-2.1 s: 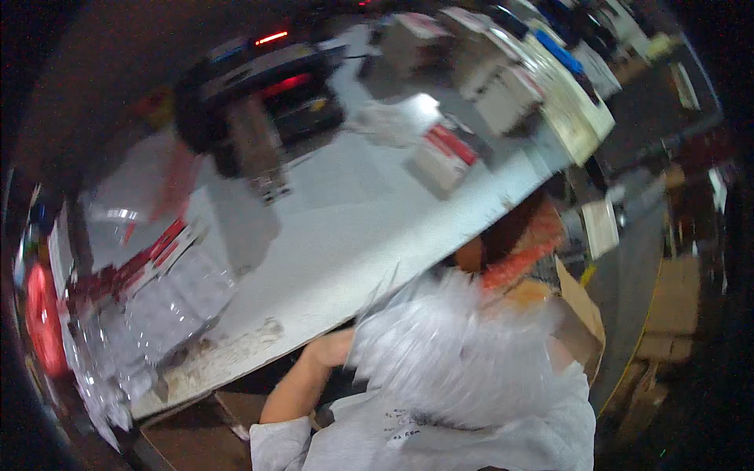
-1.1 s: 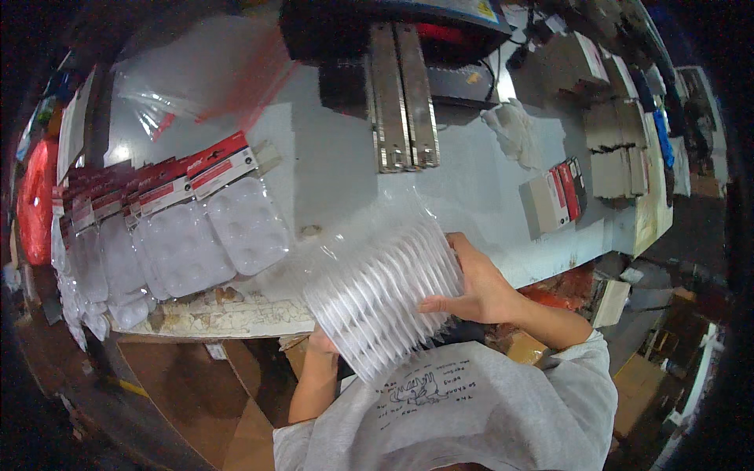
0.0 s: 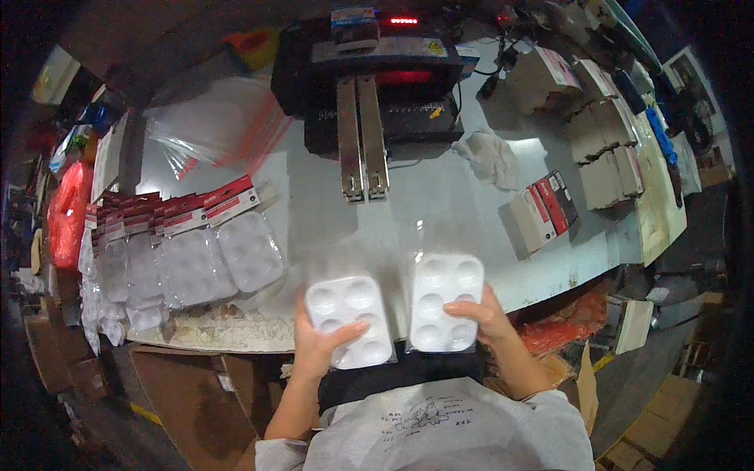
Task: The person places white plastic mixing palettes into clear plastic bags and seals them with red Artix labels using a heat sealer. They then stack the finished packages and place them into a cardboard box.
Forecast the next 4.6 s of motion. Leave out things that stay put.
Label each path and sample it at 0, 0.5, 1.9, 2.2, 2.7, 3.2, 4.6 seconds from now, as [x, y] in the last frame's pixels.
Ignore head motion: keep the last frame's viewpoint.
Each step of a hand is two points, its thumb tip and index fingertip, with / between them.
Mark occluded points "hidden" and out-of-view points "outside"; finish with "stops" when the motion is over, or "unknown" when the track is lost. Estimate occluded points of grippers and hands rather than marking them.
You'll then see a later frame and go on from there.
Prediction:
stack of bagged white palettes: [349, 321] [368, 319] stops
bagged white palette: hidden hidden [373, 319] [368, 311] [385, 315] [379, 311] [362, 271]
red Artix header card: hidden hidden hidden [543, 201] [411, 227] [394, 235] [346, 195]
left hand: [362, 326]/[329, 287] [356, 314]/[343, 292] [333, 280]/[320, 284] [315, 276]/[307, 272] [369, 268]/[379, 265] [363, 266]/[367, 271] [316, 221]/[320, 236]
right hand: [446, 308]/[443, 270] [431, 316]/[442, 275] [562, 203]/[573, 200] [532, 208]/[564, 189] [409, 246]/[420, 226] [388, 252]/[406, 234] [432, 193]/[426, 207]

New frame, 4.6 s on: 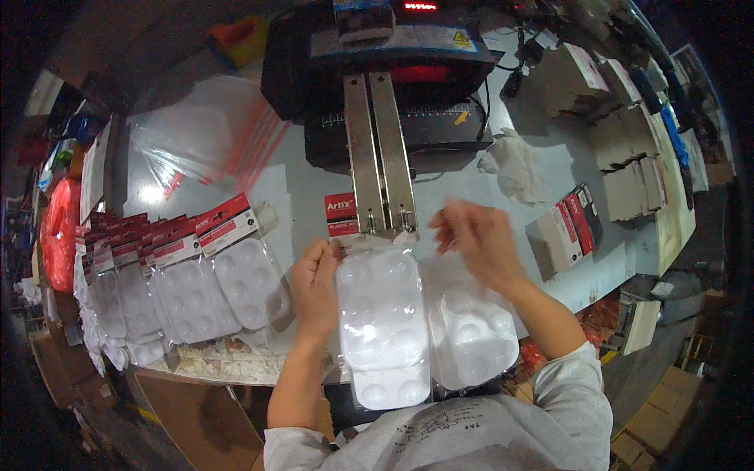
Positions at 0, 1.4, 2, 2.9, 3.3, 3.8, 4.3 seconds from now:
bagged white palette: [381, 306] [284, 275] [284, 275] [284, 275] [284, 275] hidden hidden
red Artix header card: [359, 219] [258, 213] stops
bagged white palette: hidden [417, 357] [391, 355] [382, 305] [268, 318] stops
red Artix header card: hidden [434, 298] [390, 283] [370, 218] [242, 256] [258, 256] [258, 256]
bagged white palette: hidden hidden hidden hidden [481, 307] [442, 383] [437, 378]
red Artix header card: hidden hidden hidden hidden hidden [575, 214] [522, 265]
left hand: [325, 248]/[330, 264] [390, 325]/[392, 326] [341, 312]/[354, 316] [331, 246]/[337, 260] [234, 295]/[212, 276] [397, 336]/[401, 321] [402, 330]/[417, 318]
right hand: [458, 214]/[451, 230] [417, 318]/[433, 288] [441, 306]/[455, 301] [425, 234]/[420, 241] [475, 234]/[485, 235] [571, 213]/[603, 197] [508, 279]/[511, 242]

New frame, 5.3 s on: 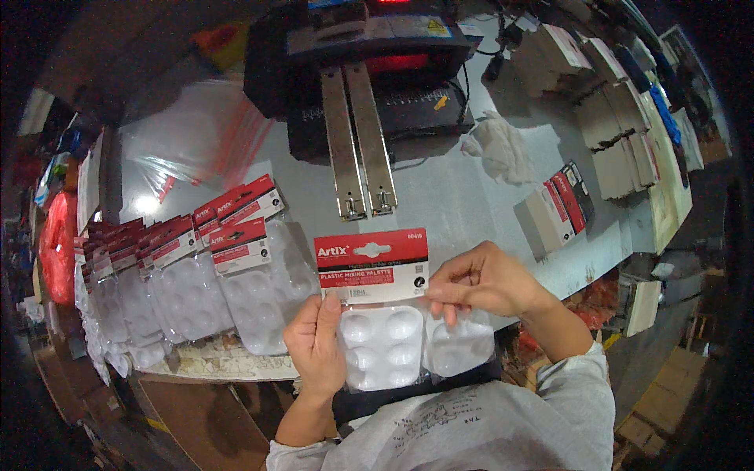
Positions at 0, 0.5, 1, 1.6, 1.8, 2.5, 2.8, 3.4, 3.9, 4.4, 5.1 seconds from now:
bagged white palette: [382, 341] [376, 315] [353, 294] [260, 293] [260, 293] [260, 293] [260, 293] [260, 293] [260, 293] hidden hidden
red Artix header card: [371, 266] [362, 227] [322, 211] [220, 242] [220, 242] [220, 242] [220, 242] [220, 242] [220, 242] [220, 242] hidden
bagged white palette: hidden hidden hidden [386, 337] [385, 339] [397, 348] [378, 340] [379, 340] [376, 286] [310, 302] [221, 309]
red Artix header card: hidden hidden hidden [530, 212] [477, 248] [392, 288] [363, 269] [364, 266] [352, 202] [285, 222] [202, 248]
left hand: [330, 294]/[347, 304] [326, 252]/[336, 268] [288, 242]/[296, 243] [348, 300]/[332, 297] [355, 306]/[340, 302] [362, 310]/[360, 311] [323, 297]/[338, 303] [326, 292]/[339, 298] [324, 227]/[330, 242] [253, 251]/[252, 237] [262, 290]/[248, 261]
right hand: [435, 294]/[432, 305] [413, 244]/[410, 257] [480, 190]/[492, 168] [513, 214]/[528, 183] [459, 262]/[472, 199] [406, 293]/[421, 265] [431, 293]/[426, 298] [424, 286]/[424, 295] [412, 217]/[403, 226] [514, 178]/[535, 148] [552, 204]/[581, 174]

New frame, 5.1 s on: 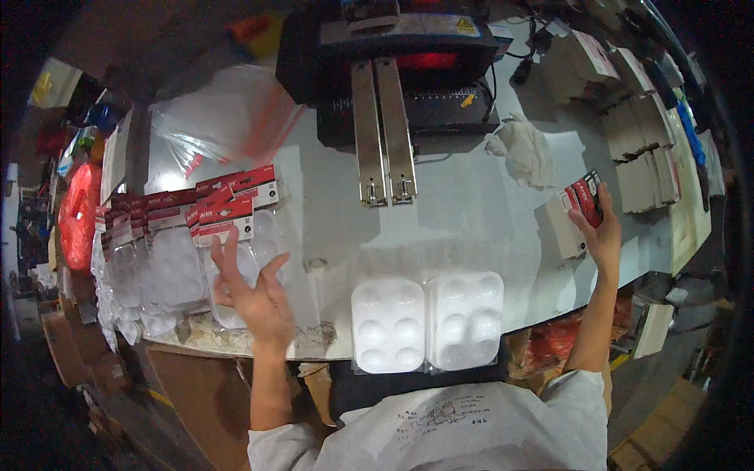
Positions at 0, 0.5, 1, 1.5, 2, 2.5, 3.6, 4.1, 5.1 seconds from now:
bagged white palette: [389, 323] [384, 326] [398, 330] [389, 324] [393, 320] [387, 276] [312, 273] stops
red Artix header card: [582, 200] [576, 216] [428, 259] [395, 250] [386, 233] [379, 194] [313, 208] stops
bagged white palette: hidden hidden hidden hidden hidden hidden [419, 327] [416, 328] [388, 273]
red Artix header card: hidden hidden hidden hidden hidden hidden [442, 257] [433, 268] [371, 191]
left hand: [278, 268]/[267, 240] [352, 287]/[340, 290] [381, 285]/[380, 290] [349, 277]/[356, 276] [344, 259]/[346, 278] [338, 218]/[353, 229] [397, 288]/[395, 281] [396, 288]/[392, 293] [338, 217]/[348, 225]
right hand: [572, 212]/[603, 185] [555, 223]/[570, 191] [407, 287]/[425, 260] [438, 277]/[450, 286] [433, 254]/[435, 272] [431, 213]/[426, 221] [425, 271]/[442, 251] [420, 285]/[438, 261] [424, 210]/[418, 222]

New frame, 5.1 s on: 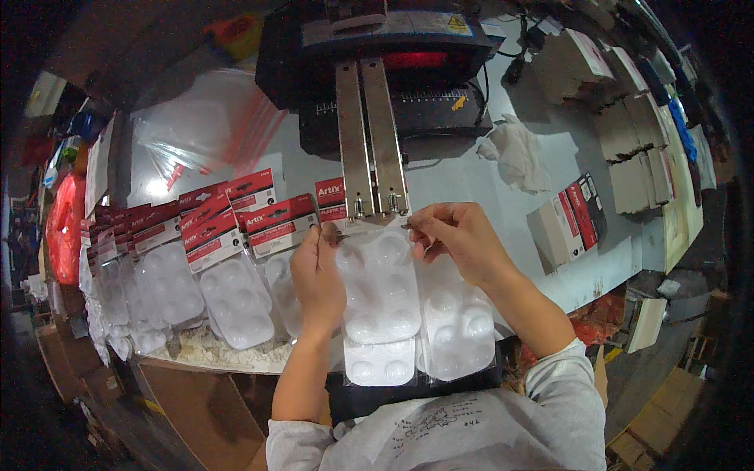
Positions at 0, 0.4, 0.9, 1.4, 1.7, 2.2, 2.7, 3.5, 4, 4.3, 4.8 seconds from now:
bagged white palette: [379, 286] [379, 288] [350, 291] [274, 297] [274, 297] [274, 297] [274, 297] [274, 297] [274, 297] hidden hidden
red Artix header card: [359, 201] [364, 205] [328, 210] [251, 232] [251, 232] [251, 232] [251, 232] [251, 232] [251, 232] hidden hidden
bagged white palette: hidden hidden hidden [464, 325] [464, 326] [426, 321] [408, 351] [388, 350] [381, 285] [289, 304] [275, 300]
red Artix header card: hidden hidden hidden [575, 207] [570, 207] [561, 237] [434, 276] [385, 266] [366, 204] [271, 225] [257, 231]
left hand: [326, 230]/[336, 236] [326, 232]/[340, 236] [288, 244]/[293, 240] [440, 298]/[420, 285] [448, 288]/[430, 285] [388, 298]/[382, 287] [399, 304]/[393, 307] [337, 292]/[351, 297] [327, 229]/[337, 242] [232, 249]/[232, 241] [417, 278]/[398, 269]
right hand: [415, 220]/[409, 232] [421, 224]/[412, 232] [501, 196]/[489, 177] [567, 218]/[593, 195] [565, 212]/[587, 194] [539, 242]/[559, 197] [422, 305]/[439, 271] [443, 294]/[440, 305] [422, 219]/[413, 231] [573, 188]/[564, 179] [561, 217]/[594, 183]

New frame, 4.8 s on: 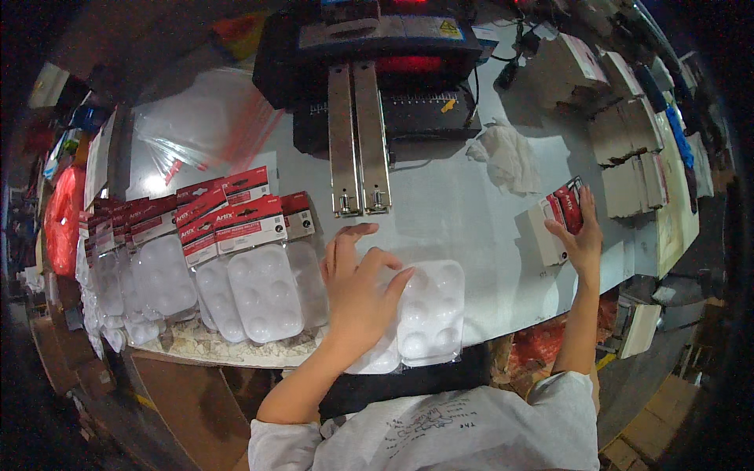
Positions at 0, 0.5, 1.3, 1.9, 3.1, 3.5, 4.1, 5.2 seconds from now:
bagged white palette: [430, 309] [393, 343] [374, 337] [362, 326] [234, 297] [231, 294] [256, 289] [256, 289]
red Artix header card: [565, 210] [415, 268] [368, 253] [353, 240] [211, 229] [197, 232] [229, 229] [229, 229]
red Artix header card: hidden hidden hidden hidden [565, 206] [567, 205] [475, 270] [362, 260]
left hand: [403, 276]/[385, 266] [378, 297]/[383, 302] [326, 281]/[339, 293] [313, 259]/[325, 274] [243, 282]/[230, 245] [250, 273]/[224, 244] [345, 304]/[338, 299] [318, 285]/[331, 290]
right hand: [552, 220]/[585, 187] [408, 280]/[420, 258] [423, 287]/[420, 293] [406, 264]/[400, 278] [551, 210]/[585, 186] [553, 211]/[580, 187] [449, 288]/[455, 240] [414, 289]/[415, 287]

